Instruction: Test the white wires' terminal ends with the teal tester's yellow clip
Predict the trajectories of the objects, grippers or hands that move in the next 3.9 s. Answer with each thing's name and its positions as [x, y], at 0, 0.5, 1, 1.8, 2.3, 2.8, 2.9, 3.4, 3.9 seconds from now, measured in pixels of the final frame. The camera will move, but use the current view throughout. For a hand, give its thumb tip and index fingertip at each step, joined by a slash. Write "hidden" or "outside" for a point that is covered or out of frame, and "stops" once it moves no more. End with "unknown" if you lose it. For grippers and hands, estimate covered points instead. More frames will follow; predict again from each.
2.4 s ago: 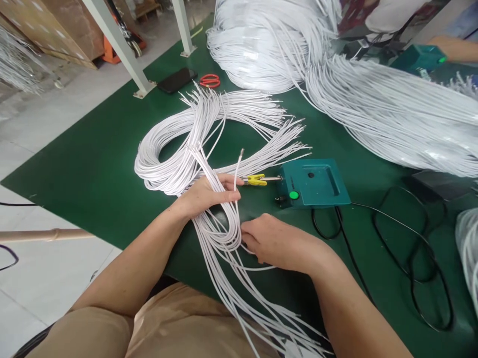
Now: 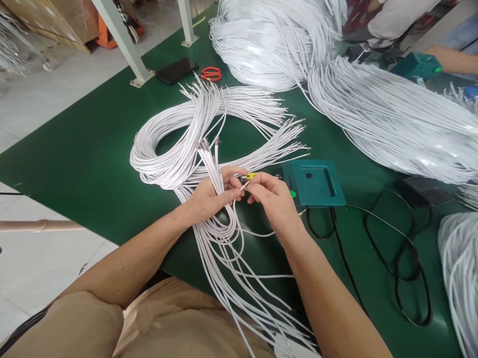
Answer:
left hand: [243, 193]/[247, 174] [241, 192]/[251, 170] [240, 193]/[249, 176] [243, 183]/[244, 170] [241, 184]/[241, 172] [242, 185]/[242, 174] [241, 185]/[241, 174] [237, 186]/[238, 158] [241, 193]/[243, 161]
right hand: [247, 185]/[249, 191] [253, 169]/[245, 187] [250, 186]/[248, 192] [262, 177]/[259, 177] [268, 178]/[259, 178] [282, 169]/[286, 153] [282, 169]/[287, 153] [259, 178]/[251, 183] [253, 174]/[243, 180]

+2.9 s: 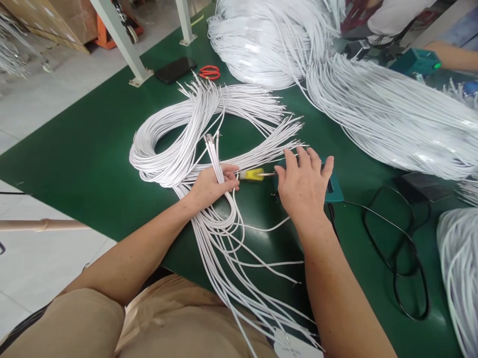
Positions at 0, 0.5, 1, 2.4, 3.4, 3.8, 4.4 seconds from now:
bundle of white wires: [219, 173] [210, 171] [214, 174] [219, 173] [218, 174] [213, 176] [228, 189]
left hand: [239, 182]/[240, 171] [235, 182]/[236, 155] [239, 189]/[242, 158] [241, 185]/[243, 169] [238, 182]/[238, 170] [242, 187]/[241, 165] [248, 201]/[243, 193]
right hand: [280, 166]/[285, 150] [257, 174]/[249, 179] [251, 171]/[241, 177] [261, 174]/[256, 173] [281, 165]/[284, 150] [280, 201]/[283, 159] [259, 234]/[245, 230]

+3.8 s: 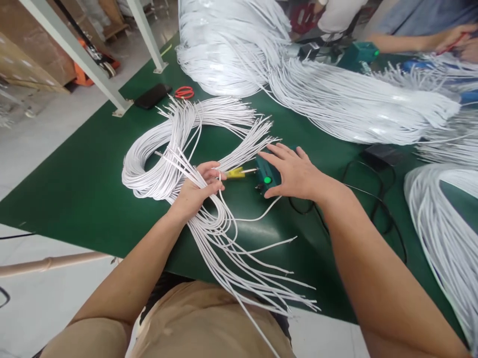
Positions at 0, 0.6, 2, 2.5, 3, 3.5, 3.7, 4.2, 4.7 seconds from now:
bundle of white wires: [197, 179] [211, 187] [207, 182] [203, 182] stops
left hand: [222, 184]/[220, 166] [229, 194]/[225, 189] [233, 188]/[216, 186] [226, 186]/[212, 185] [227, 188]/[213, 185] [227, 188]/[217, 183] [226, 189]/[226, 172] stops
right hand: [261, 190]/[257, 155] [246, 221]/[235, 222] [226, 175]/[228, 181] [224, 174]/[226, 179] [222, 177]/[226, 181] [223, 179]/[222, 176] [224, 179]/[225, 177] [225, 172]/[225, 179] [222, 180]/[223, 183]

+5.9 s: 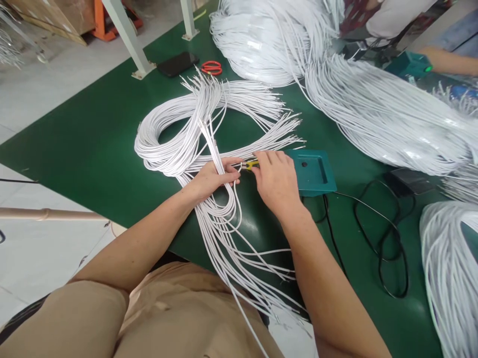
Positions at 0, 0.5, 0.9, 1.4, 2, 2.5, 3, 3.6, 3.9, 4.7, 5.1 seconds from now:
left hand: [240, 175]/[243, 161] [238, 172]/[241, 159] [239, 173]/[241, 162] [239, 175]/[240, 162] [242, 180]/[244, 168] [244, 180]/[231, 177] [241, 173]/[224, 171] [241, 174]/[232, 167] [240, 176]/[243, 153] [239, 175]/[241, 161] [237, 171]/[241, 160]
right hand: [255, 166]/[253, 162] [263, 166]/[259, 168] [273, 161]/[273, 147] [238, 202]/[235, 204] [242, 254]/[237, 262] [241, 159]/[243, 164] [240, 160]/[239, 162] [243, 165]/[243, 171] [239, 164]/[237, 167] [261, 168]/[258, 167] [261, 165]/[258, 164]

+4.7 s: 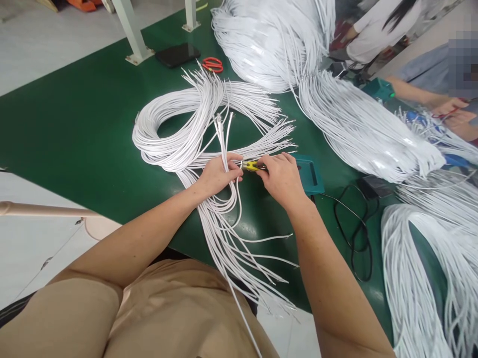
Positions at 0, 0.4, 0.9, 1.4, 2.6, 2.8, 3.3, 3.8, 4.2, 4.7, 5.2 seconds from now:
bundle of white wires: [225, 162] [228, 161] [227, 162] [223, 164] [219, 159] [214, 161] [219, 163] [218, 162] [221, 161] [227, 161] [227, 162]
left hand: [241, 173]/[243, 161] [239, 170]/[242, 159] [240, 172]/[242, 162] [245, 171]/[245, 165] [243, 168]/[225, 169] [241, 166]/[223, 166] [245, 171]/[227, 168] [243, 170]/[247, 154] [240, 172]/[243, 158] [239, 172]/[242, 161] [239, 173]/[242, 164]
right hand: [261, 169]/[259, 167] [262, 166]/[258, 165] [279, 160]/[283, 146] [228, 214]/[230, 217] [240, 155]/[241, 162] [240, 156]/[242, 164] [239, 144]/[241, 161] [244, 159]/[242, 166] [254, 165]/[252, 162] [263, 167]/[258, 165] [279, 161]/[285, 147]

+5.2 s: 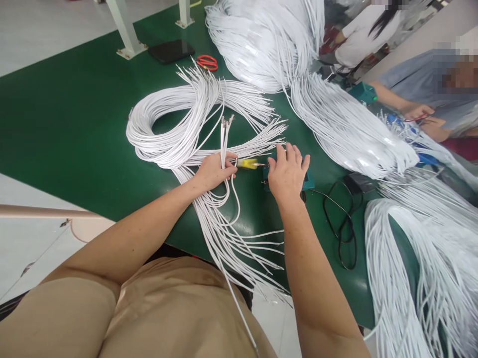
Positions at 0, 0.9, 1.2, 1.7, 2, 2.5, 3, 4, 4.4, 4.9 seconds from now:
bundle of white wires: [223, 159] [221, 167] [209, 157] [213, 160] [213, 159] [215, 162] [215, 161] [220, 159] [224, 160] [211, 159]
left hand: [235, 170]/[238, 161] [245, 181]/[249, 178] [235, 158]/[238, 151] [241, 172]/[234, 155] [241, 169]/[234, 153] [242, 172]/[246, 150] [241, 173]/[245, 157] [237, 171]/[237, 157] [235, 172]/[239, 159] [234, 171]/[234, 155]
right hand: [273, 158]/[278, 145] [249, 160]/[248, 168] [233, 173]/[237, 186] [236, 154]/[237, 162] [241, 155]/[242, 163] [244, 158]/[244, 162] [246, 157]/[244, 164] [253, 167]/[249, 162] [254, 163]/[253, 158] [250, 172]/[251, 164]

